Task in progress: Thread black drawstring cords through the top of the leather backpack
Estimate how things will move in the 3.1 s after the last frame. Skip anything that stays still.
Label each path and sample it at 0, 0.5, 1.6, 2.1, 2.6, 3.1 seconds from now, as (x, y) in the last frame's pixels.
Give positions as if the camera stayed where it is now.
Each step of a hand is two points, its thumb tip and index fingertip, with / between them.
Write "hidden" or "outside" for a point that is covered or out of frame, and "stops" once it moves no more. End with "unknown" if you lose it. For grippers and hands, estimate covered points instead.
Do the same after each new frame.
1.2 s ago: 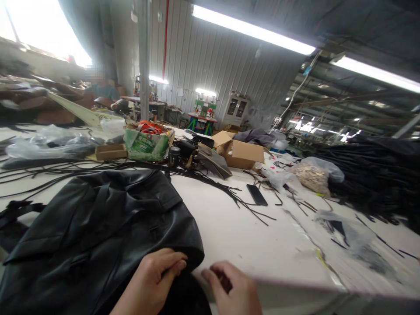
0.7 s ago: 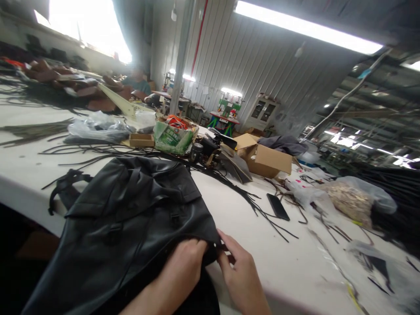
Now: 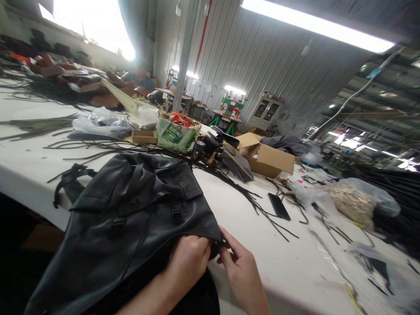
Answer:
black drawstring cord: (222, 244) (220, 246) (258, 241) (280, 240) (276, 247) hidden
left hand: (205, 241)/(207, 253) (205, 243)/(210, 251) (198, 251)/(206, 240) (196, 266)/(201, 256) (176, 258)/(203, 272) (202, 253)/(203, 250)
right hand: (218, 242)/(217, 226) (218, 242)/(217, 228) (299, 243)/(303, 241) (342, 230)/(347, 237) (318, 219)/(316, 218) (219, 238)/(212, 242)

